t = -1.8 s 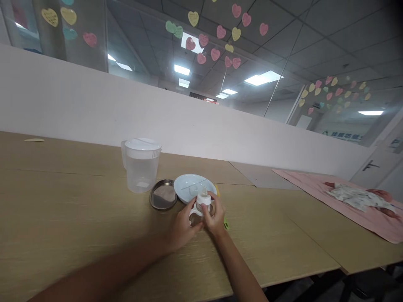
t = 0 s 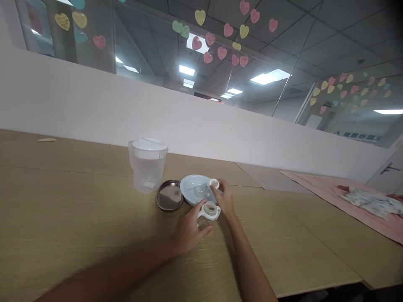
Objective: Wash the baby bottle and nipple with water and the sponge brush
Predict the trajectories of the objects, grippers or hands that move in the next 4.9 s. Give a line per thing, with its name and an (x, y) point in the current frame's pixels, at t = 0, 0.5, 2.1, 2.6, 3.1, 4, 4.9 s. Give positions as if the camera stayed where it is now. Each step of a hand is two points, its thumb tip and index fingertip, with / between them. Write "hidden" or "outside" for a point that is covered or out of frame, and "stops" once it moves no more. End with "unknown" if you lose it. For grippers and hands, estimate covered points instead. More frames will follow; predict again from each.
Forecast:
white screw collar with nipple: (214, 185) (215, 187) (220, 187) (224, 186) (222, 188) hidden (200, 199)
left hand: (210, 227)/(207, 200) (210, 227)/(207, 200) (210, 227)/(208, 200) (210, 226)/(208, 200) (210, 226)/(208, 200) (210, 226)/(207, 200) (210, 218)/(200, 187)
right hand: (213, 186)/(216, 181) (213, 189)/(216, 184) (222, 183)/(223, 188) (227, 181)/(225, 186) (223, 182)/(224, 181) (217, 185)/(218, 191) (216, 187)/(212, 199)

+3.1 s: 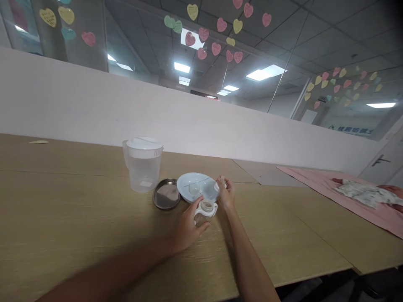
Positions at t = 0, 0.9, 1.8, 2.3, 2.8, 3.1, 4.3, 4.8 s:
white screw collar with nipple: (218, 185) hidden (196, 196) stops
translucent lidded water pitcher: (144, 164) (144, 164) (144, 164) (147, 161) (150, 157) (159, 155) (177, 168) (158, 164)
left hand: (207, 223)/(204, 197) (206, 223)/(204, 197) (206, 214)/(196, 185) unknown
right hand: (219, 179)/(220, 178) (213, 182)/(214, 188) (213, 184)/(208, 196) (220, 195)/(209, 200) (214, 197)/(208, 205) stops

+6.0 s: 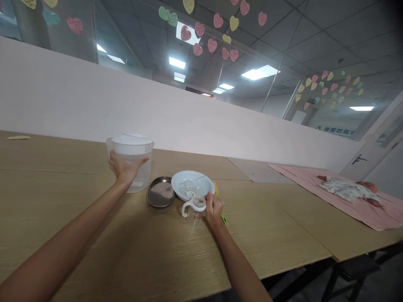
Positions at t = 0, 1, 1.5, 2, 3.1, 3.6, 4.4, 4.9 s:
yellow sponge brush with green handle: (219, 200) (219, 200) (219, 200) (227, 191) (225, 173) (216, 178) (231, 175) (229, 175)
clear straw with disc and white weight: hidden hidden hidden (192, 177) (194, 159) (200, 160) (183, 164) (158, 193)
left hand: (148, 159)/(113, 149) (170, 158)/(164, 140) (188, 192)/(186, 195) (192, 186)/(193, 182) (198, 162)/(194, 167) (203, 163)/(202, 166) (183, 166)/(182, 164) (165, 183)/(164, 185)
right hand: (210, 194)/(203, 203) (218, 191)/(210, 195) (217, 195)/(215, 199) (218, 200)/(215, 199) (225, 190)/(220, 180) (220, 193)/(213, 182) (229, 191)/(225, 182) (228, 190)/(224, 186)

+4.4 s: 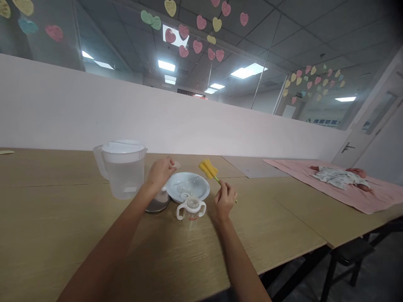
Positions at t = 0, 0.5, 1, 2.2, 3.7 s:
yellow sponge brush with green handle: (213, 174) (213, 175) (211, 177) (202, 182) (205, 178)
clear straw with disc and white weight: (174, 167) (153, 199) hidden (156, 200) (156, 200)
clear plastic bottle cap: (181, 189) (181, 189) (183, 189) (188, 174) (153, 189)
left hand: (175, 169)/(175, 167) (159, 188)/(158, 189) (188, 190)/(188, 191) (191, 173)/(190, 164) (191, 189)/(193, 189)
right hand: (223, 190)/(219, 181) (222, 189)/(219, 185) (222, 192)/(223, 181) (214, 193)/(206, 186) (218, 190)/(213, 184)

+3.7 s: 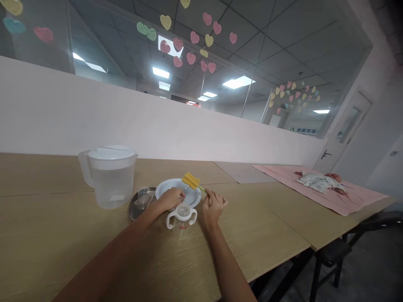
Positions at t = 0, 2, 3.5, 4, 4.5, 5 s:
white screw collar with nipple: hidden (172, 208) (142, 204) (142, 209) stops
left hand: (184, 197)/(185, 197) (179, 205)/(170, 210) (149, 206)/(147, 200) (145, 208)/(145, 201) (139, 207)/(142, 202) (139, 205)/(142, 201)

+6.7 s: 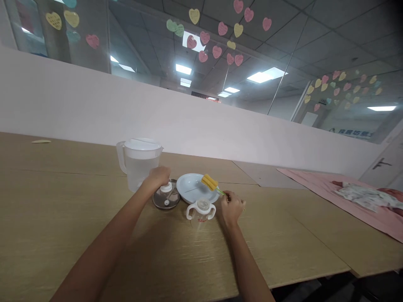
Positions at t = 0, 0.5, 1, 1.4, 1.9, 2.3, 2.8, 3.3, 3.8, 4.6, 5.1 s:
white screw collar with nipple: (166, 187) (162, 194) stops
left hand: (165, 183)/(167, 183) (161, 194)/(165, 189) (166, 186)/(166, 185) (173, 184)/(169, 184) (166, 186)/(171, 184) (168, 187)/(171, 185) (166, 185)/(172, 185) (167, 187)/(171, 186) (166, 187)/(171, 184) (166, 193)/(172, 185) (167, 194)/(172, 186)

